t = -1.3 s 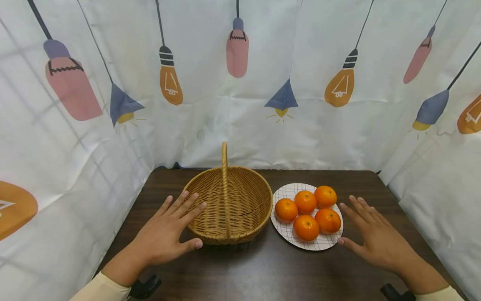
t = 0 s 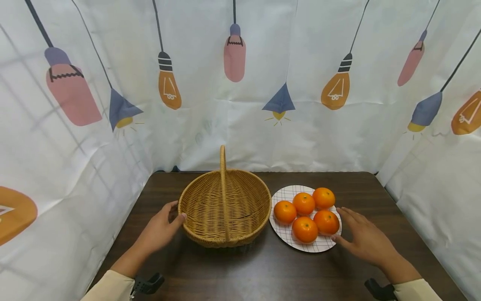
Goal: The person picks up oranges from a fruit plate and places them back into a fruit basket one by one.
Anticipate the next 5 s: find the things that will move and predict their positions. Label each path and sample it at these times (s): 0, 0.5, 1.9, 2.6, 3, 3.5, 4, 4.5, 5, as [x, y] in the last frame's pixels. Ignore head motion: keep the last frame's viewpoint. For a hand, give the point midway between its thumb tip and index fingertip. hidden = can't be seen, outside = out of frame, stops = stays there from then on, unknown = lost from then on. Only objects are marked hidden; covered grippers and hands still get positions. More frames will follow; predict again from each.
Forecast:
orange: [326, 222] [326, 222] [328, 223] [327, 215] [322, 211] [312, 208] [301, 205] [292, 202] [283, 198]
right hand: [329, 225] [326, 226] [324, 226] [323, 217] [318, 212] [308, 209] [298, 206] [288, 202] [280, 199]

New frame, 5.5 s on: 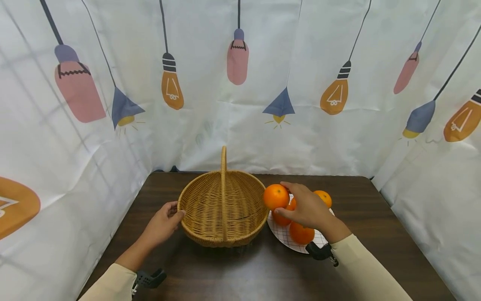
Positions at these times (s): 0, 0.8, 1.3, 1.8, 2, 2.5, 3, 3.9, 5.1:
orange: [276, 197] [263, 198] [258, 200] [235, 215] stops
right hand: [272, 199] [258, 199] [253, 201] [255, 202] [257, 204] [265, 208] [274, 210] [285, 216] [299, 226]

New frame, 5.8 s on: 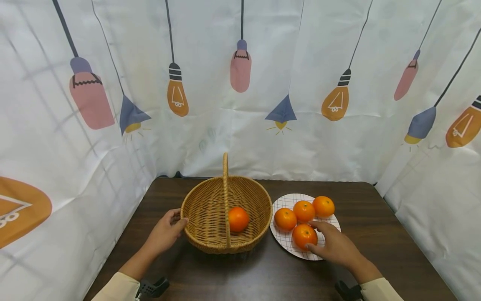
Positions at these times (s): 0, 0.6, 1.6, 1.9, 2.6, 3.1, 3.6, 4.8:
orange: [304, 237] [305, 236] [305, 232] [304, 227] [300, 219] [295, 215] [291, 211] [277, 204]
right hand: [301, 238] [301, 239] [300, 236] [300, 231] [295, 221] [291, 217] [286, 212] [271, 205]

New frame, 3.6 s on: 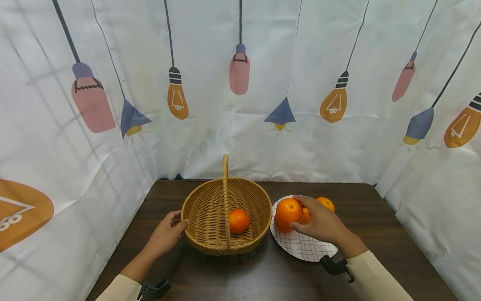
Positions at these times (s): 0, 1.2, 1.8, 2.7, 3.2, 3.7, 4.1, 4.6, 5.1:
orange: [289, 212] [275, 205] [266, 205] [261, 209] [241, 228] stops
right hand: [286, 213] [271, 206] [261, 206] [256, 210] [257, 211] [265, 214] [273, 217] [281, 219] [292, 218]

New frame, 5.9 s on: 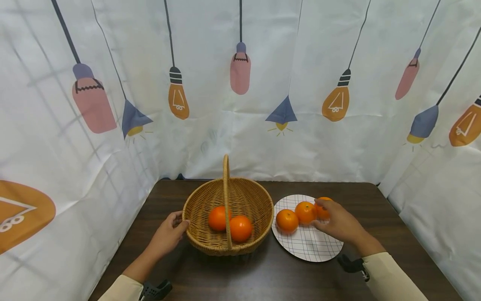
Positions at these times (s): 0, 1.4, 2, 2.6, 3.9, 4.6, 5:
right hand: [308, 214] [319, 210] [321, 209] [323, 210] [327, 209] [324, 205] [320, 202]

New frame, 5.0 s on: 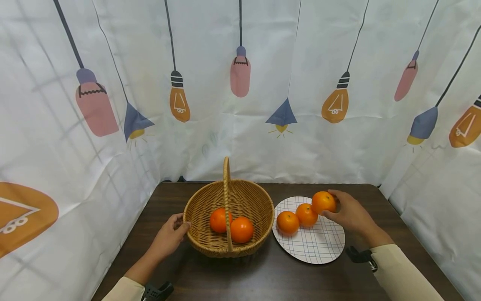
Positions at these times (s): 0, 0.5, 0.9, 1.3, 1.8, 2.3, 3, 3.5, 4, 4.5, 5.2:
orange: [324, 203] [315, 200] [307, 199] [298, 198] [289, 197] [280, 197] [268, 197] [260, 201] [255, 211] [230, 210] [230, 210]
right hand: [320, 204] [311, 201] [304, 200] [294, 198] [283, 198] [274, 197] [263, 198] [255, 201] [254, 203] [258, 205] [275, 209]

